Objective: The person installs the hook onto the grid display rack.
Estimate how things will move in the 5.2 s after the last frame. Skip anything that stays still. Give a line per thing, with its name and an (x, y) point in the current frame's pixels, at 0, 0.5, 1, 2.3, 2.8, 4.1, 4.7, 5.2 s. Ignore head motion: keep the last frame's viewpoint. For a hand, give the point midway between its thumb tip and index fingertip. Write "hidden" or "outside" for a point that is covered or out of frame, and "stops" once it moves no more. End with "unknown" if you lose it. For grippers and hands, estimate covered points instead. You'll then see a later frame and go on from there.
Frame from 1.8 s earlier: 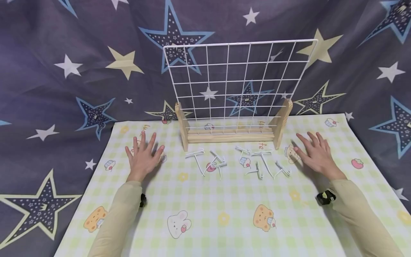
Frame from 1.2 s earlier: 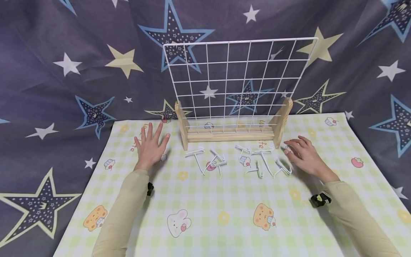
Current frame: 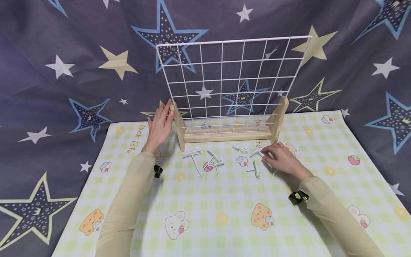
white metal hook: (259, 153) (257, 152) (255, 151) (255, 151) (253, 151) (249, 151) (251, 150) (254, 147)
right hand: (257, 154) (253, 154) (253, 152) (253, 151) (250, 149) (244, 152) (249, 149) (252, 145)

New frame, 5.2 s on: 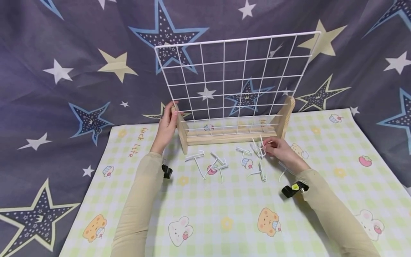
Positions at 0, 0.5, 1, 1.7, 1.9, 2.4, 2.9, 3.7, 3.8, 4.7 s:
white metal hook: (259, 148) (258, 142) (253, 132) (249, 123) (249, 121) (242, 115) (234, 116) (232, 116) stops
right hand: (257, 146) (256, 140) (250, 131) (248, 122) (246, 120) (240, 114) (233, 114) (230, 115) (230, 115) (230, 120)

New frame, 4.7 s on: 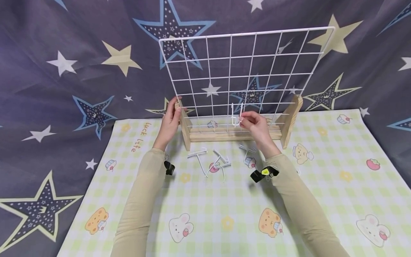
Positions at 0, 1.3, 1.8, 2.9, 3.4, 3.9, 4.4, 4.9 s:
right hand: (234, 118) (240, 129) (249, 135) (265, 143) (268, 149) (274, 155) (281, 157) (286, 174)

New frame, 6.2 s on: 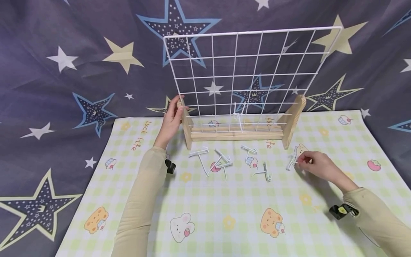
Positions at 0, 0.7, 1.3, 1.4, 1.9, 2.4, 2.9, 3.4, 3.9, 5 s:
white metal hook: (293, 161) (291, 162) (290, 162) (289, 162) (286, 162) (284, 164) (283, 163) (281, 151) (283, 135) (293, 103)
right hand: (291, 163) (288, 160) (286, 159) (286, 159) (283, 158) (282, 161) (280, 159) (278, 149) (281, 136) (291, 102)

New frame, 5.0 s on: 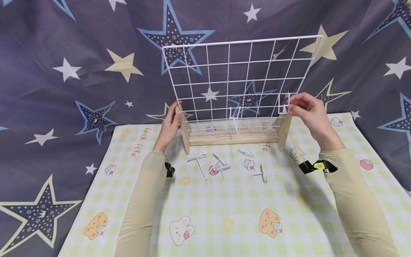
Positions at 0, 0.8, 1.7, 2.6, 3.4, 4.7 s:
white metal hook: (284, 106) (298, 85) (304, 69) (300, 73) stops
right hand: (282, 105) (297, 84) (304, 67) (298, 73) (298, 83) (265, 136)

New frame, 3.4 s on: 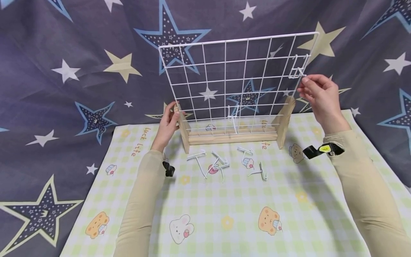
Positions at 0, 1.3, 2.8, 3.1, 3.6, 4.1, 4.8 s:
white metal hook: (261, 171) (261, 171) (261, 171) (259, 172) (258, 167) (256, 162) (256, 161)
right hand: (295, 81) (264, 135) (243, 172) (243, 172) (245, 160) (253, 156) (258, 156)

